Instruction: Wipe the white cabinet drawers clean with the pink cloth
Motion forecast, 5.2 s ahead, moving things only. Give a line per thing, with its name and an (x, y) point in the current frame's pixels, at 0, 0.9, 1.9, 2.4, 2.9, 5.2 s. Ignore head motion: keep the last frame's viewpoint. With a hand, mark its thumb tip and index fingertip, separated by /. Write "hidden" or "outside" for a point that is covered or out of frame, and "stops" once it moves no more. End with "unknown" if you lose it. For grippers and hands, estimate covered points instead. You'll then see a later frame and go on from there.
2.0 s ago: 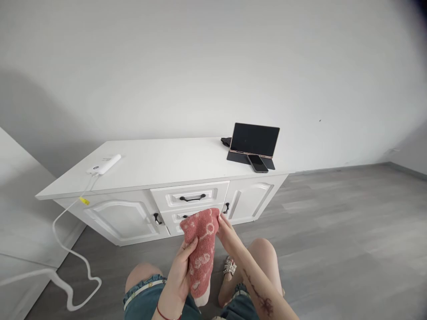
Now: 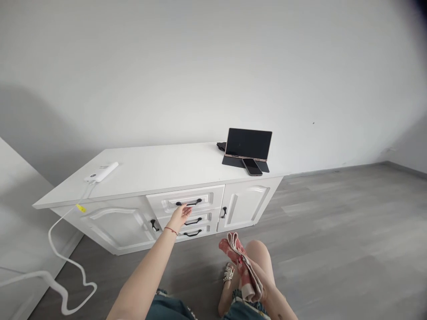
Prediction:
pink patterned cloth: (240, 264) (212, 207) (167, 204) (176, 206) (184, 208) hidden
white drawer with black handle: (188, 200) (189, 247) stops
left hand: (187, 205)/(186, 203) (191, 252)/(186, 254) stops
right hand: (237, 249)/(227, 243) (208, 202)/(203, 201) (176, 207)/(166, 206) unknown

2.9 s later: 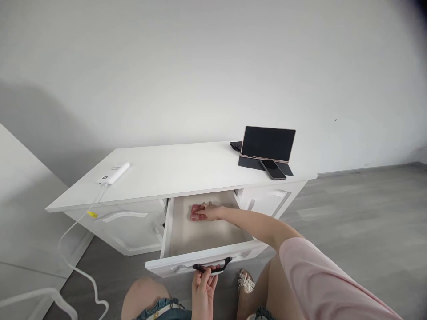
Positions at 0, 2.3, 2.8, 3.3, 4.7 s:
pink patterned cloth: (199, 212) hidden hidden hidden (256, 235)
white drawer with black handle: (210, 259) (211, 259) (210, 261) (209, 250) (208, 244)
left hand: (210, 268)/(205, 271) (210, 267)/(205, 271) (209, 267)/(205, 270) (210, 259)/(204, 263) (210, 252)/(203, 256)

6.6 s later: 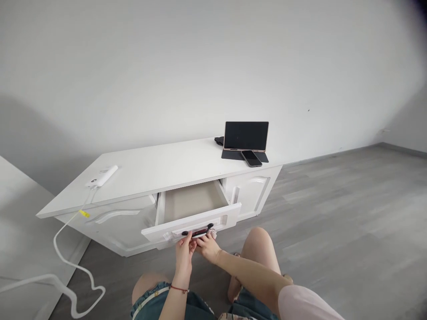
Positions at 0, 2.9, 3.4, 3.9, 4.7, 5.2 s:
pink patterned cloth: (204, 234) (208, 237) (197, 220) (186, 227) hidden hidden
left hand: (192, 231)/(190, 236) (193, 227)/(189, 238) (192, 228)/(191, 230) (180, 236)/(186, 233) (196, 228)/(190, 239) (194, 227)/(190, 240)
right hand: (194, 248)/(190, 248) (211, 227)/(213, 227) (203, 224)/(199, 219) (190, 230)/(188, 226) unknown

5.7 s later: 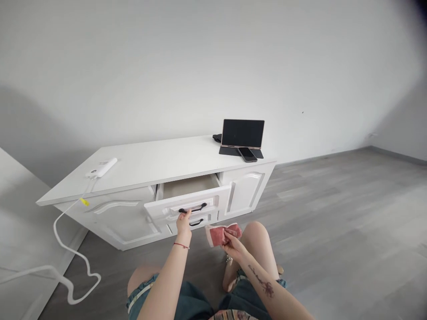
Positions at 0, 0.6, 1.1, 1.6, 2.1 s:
pink patterned cloth: (223, 235) (239, 234) (241, 233) (223, 238) (215, 252)
white drawer with black handle: (191, 204) (189, 190) stops
left hand: (191, 206)/(185, 219) (189, 193)/(184, 196) unknown
right hand: (221, 232)/(225, 230) (241, 229)/(236, 226) (240, 224)/(232, 231) (220, 230)/(216, 230) (208, 242)/(210, 244)

